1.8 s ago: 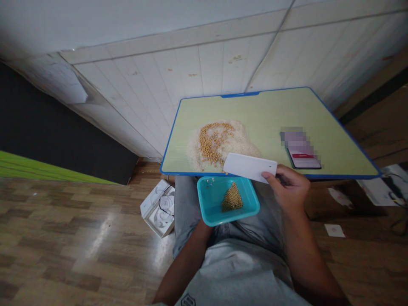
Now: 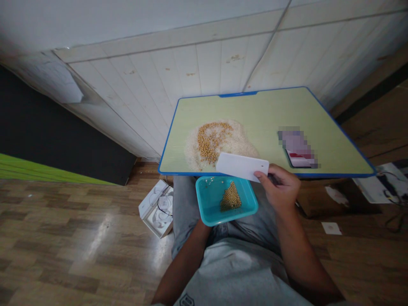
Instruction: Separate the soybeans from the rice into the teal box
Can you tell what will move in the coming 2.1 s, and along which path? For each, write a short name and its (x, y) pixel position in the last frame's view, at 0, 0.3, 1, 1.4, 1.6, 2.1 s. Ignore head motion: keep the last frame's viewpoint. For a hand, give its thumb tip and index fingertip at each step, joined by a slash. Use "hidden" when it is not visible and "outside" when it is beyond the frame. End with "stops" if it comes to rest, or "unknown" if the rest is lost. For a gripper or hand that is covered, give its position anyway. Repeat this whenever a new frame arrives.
flat white rectangular scraper: (242, 167) (242, 165) (219, 165) (224, 164) (226, 162) (217, 168)
right hand: (255, 171)/(257, 176) (253, 171)/(255, 176) (231, 169)/(231, 174) (237, 168)/(238, 173) (239, 167)/(239, 173) (230, 170)/(231, 177)

